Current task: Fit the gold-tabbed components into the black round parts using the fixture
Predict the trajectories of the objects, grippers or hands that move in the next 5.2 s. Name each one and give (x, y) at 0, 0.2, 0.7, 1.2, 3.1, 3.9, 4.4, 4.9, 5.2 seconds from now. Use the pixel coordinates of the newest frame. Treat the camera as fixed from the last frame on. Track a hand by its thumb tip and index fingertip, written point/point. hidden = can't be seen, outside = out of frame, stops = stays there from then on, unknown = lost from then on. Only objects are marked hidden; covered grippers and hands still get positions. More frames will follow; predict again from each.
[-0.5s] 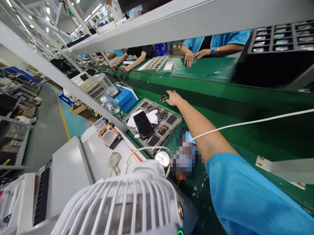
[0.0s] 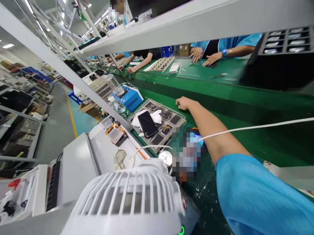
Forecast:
black watch case with green dot: (178, 104) (204, 107) hidden hidden outside hidden outside outside outside
right hand: (175, 106)/(175, 104) (201, 103)/(197, 104) unknown

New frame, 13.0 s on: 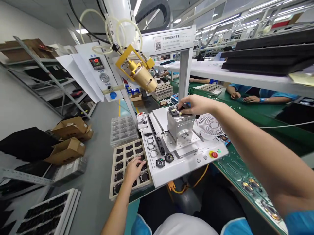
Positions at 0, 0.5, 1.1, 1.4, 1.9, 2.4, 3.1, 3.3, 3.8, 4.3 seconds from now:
black round bezel ring: (182, 109) (210, 165) (212, 172) (221, 181) (213, 160) (214, 163) (199, 191) (196, 195) (198, 196) (205, 207)
black round bezel ring: (139, 163) (140, 164) (173, 112) (179, 109) (175, 108) stops
round gold-tabbed component: hidden hidden (256, 181) (256, 181) (256, 181) (256, 181) (253, 179) (252, 178) (259, 180) (209, 182)
left hand: (143, 163)/(142, 165) (140, 166)/(143, 167) (177, 115)/(177, 117) (186, 118)/(183, 110) (184, 125)/(181, 110) (190, 201)/(189, 202) (203, 196)/(198, 184) (202, 200)/(196, 189) (203, 204)/(198, 193) (208, 223)/(208, 191)
right hand: (179, 110)/(180, 108) (215, 171)/(214, 165) (215, 176)/(213, 176) (223, 184)/(219, 180) (210, 163)/(213, 148) (213, 167)/(213, 152) (231, 179)/(231, 175) (254, 181)/(251, 179) (258, 179)/(252, 176) (210, 186)/(205, 181)

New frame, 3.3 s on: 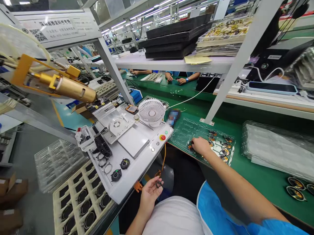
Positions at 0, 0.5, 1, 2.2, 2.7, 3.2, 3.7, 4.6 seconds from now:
black round bezel ring: (158, 184) (161, 185) (166, 194) (149, 197) (171, 196) (164, 197) (153, 186) (153, 193)
round gold-tabbed component: (192, 142) (195, 142) (157, 171) (152, 141) (157, 170) (157, 172) (153, 182) (149, 190)
left hand: (162, 187)/(159, 178) (163, 190)/(160, 180) (161, 212)/(161, 178) (143, 208)/(143, 180) (175, 210)/(162, 175) (168, 208)/(163, 182) (151, 196)/(148, 178) (153, 203)/(145, 184)
right hand: (194, 143)/(193, 143) (195, 141)/(192, 140) (161, 173)/(158, 170) (147, 142)/(154, 139) (156, 169)/(155, 168) (154, 176)/(158, 173) (152, 183)/(159, 183) (147, 194)/(153, 183)

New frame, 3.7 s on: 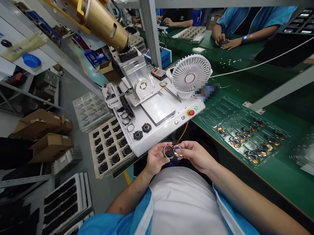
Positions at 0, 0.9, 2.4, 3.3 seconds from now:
black round bezel ring: (168, 152) (169, 157) (161, 148) (166, 148)
round gold-tabbed component: (178, 151) (170, 156) (161, 148) (166, 148)
left hand: (170, 161)/(168, 145) (171, 167)/(164, 149) (163, 153)/(160, 142) (170, 155)/(164, 140)
right hand: (175, 151)/(179, 152) (167, 158)/(174, 151) (170, 110)/(177, 111) (167, 148)/(171, 151)

